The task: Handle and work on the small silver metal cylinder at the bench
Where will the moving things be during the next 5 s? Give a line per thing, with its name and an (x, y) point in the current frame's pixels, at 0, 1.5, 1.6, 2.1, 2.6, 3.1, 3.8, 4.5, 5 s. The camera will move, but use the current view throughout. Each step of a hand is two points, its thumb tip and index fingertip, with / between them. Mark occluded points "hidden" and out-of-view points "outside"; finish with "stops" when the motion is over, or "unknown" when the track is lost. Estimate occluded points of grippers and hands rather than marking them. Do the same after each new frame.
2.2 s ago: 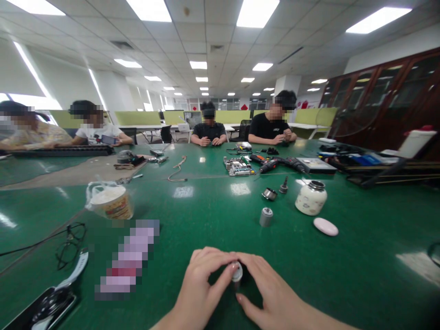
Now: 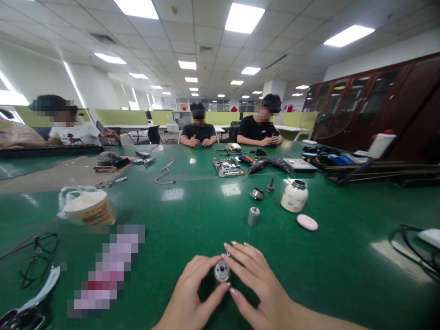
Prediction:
small silver metal cylinder: (222, 274) (226, 277) (225, 277) (223, 275) (222, 275) (224, 276) (223, 273) outside outside
left hand: (225, 285)/(227, 260) (219, 280)/(234, 267) (222, 277)/(234, 269) (197, 244)/(199, 238) (201, 248)/(203, 241) (220, 270)/(223, 262) (221, 272)/(227, 259) outside outside
right hand: (238, 290)/(224, 257) (239, 275)/(231, 263) (237, 276)/(230, 265) (231, 295)/(221, 269) (231, 295)/(221, 270) (230, 295)/(221, 275) (221, 286)/(223, 273) outside outside

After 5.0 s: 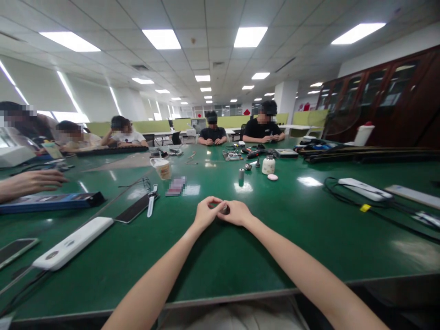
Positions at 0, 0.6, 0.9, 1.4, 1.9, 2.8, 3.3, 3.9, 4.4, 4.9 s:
left hand: (224, 201)/(223, 202) (206, 204)/(204, 203) (218, 197)/(220, 196) (224, 203)/(226, 204) (228, 212)/(227, 201) (230, 217)/(227, 211) (230, 217)/(228, 207) (230, 217)/(228, 206) (229, 217)/(227, 211) (228, 207)/(226, 204)
right hand: (217, 213)/(222, 209) (217, 217)/(223, 214) (217, 217)/(223, 213) (218, 217)/(221, 212) (226, 211)/(230, 208) (219, 206)/(222, 207) (235, 203)/(236, 201) (230, 195)/(229, 190) (221, 205)/(219, 202) (231, 193)/(228, 192)

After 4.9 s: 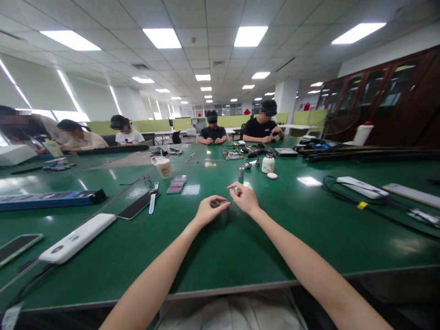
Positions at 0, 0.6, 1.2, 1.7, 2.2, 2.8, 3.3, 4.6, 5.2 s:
left hand: (228, 204)/(227, 201) (212, 199)/(212, 198) (218, 197)/(219, 197) (225, 200)/(226, 201) (232, 214)/(227, 206) (232, 214)/(226, 210) (232, 214)/(226, 212) (226, 202)/(225, 203) (217, 206)/(216, 205)
right hand: (231, 190)/(228, 190) (233, 194)/(229, 191) (235, 196)/(229, 194) (234, 197)/(229, 195) (227, 194)/(227, 197) (235, 197)/(236, 198) (235, 199)/(236, 199) (235, 189)/(236, 201) (239, 196)/(239, 204)

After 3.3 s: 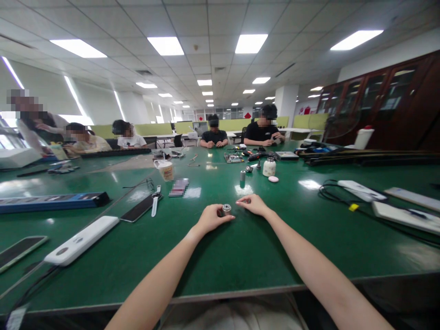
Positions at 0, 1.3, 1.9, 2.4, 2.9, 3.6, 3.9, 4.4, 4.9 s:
left hand: (234, 218)/(228, 215) (228, 206)/(227, 206) (219, 209)/(217, 208) (225, 202)/(226, 202) (228, 205)/(229, 205) (232, 216)/(228, 210) stops
right hand: (237, 203)/(237, 203) (236, 192)/(238, 204) (240, 199)/(241, 207) (235, 199)/(237, 209) (234, 195)/(235, 206) (225, 206)/(225, 206) (233, 195)/(234, 197) (238, 205)/(239, 204) (226, 202)/(227, 202)

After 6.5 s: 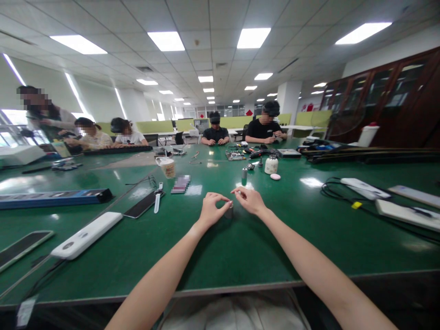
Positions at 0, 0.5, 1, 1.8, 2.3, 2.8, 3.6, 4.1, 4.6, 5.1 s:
left hand: (231, 203)/(229, 203) (219, 203)/(217, 202) (222, 199)/(221, 199) (230, 202)/(230, 202) (235, 213)/(230, 205) (235, 212)/(231, 204) (234, 213)/(231, 204) (234, 213)/(230, 206) (234, 212)/(231, 204) (232, 203)/(230, 201)
right hand: (236, 193)/(232, 193) (240, 194)/(236, 195) (241, 195)/(238, 195) (239, 194)/(236, 194) (228, 201)/(228, 201) (231, 192)/(232, 195) (231, 195)/(232, 197) (225, 200)/(229, 202) (225, 202)/(229, 204) (234, 194)/(231, 202)

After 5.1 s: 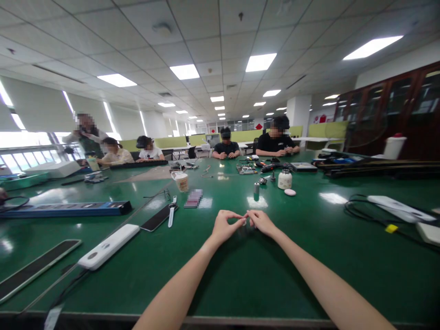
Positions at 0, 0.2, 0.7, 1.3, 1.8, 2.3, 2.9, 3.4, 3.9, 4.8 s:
left hand: (245, 220)/(243, 218) (240, 214)/(240, 213) (229, 219)/(227, 219) (245, 220)/(245, 221) (243, 219)/(245, 219) (246, 227)/(244, 222) (247, 227)/(244, 223) (248, 227)/(244, 222) (248, 227)/(244, 222) (247, 226)/(244, 217)
right hand: (247, 211)/(244, 219) (248, 217)/(242, 220) (245, 235)/(241, 228) (244, 236)/(243, 229) (249, 232)/(242, 220) (240, 221)/(240, 219) (240, 218)/(239, 217) (252, 221)/(252, 219) (248, 208)/(247, 207) (250, 207)/(253, 222)

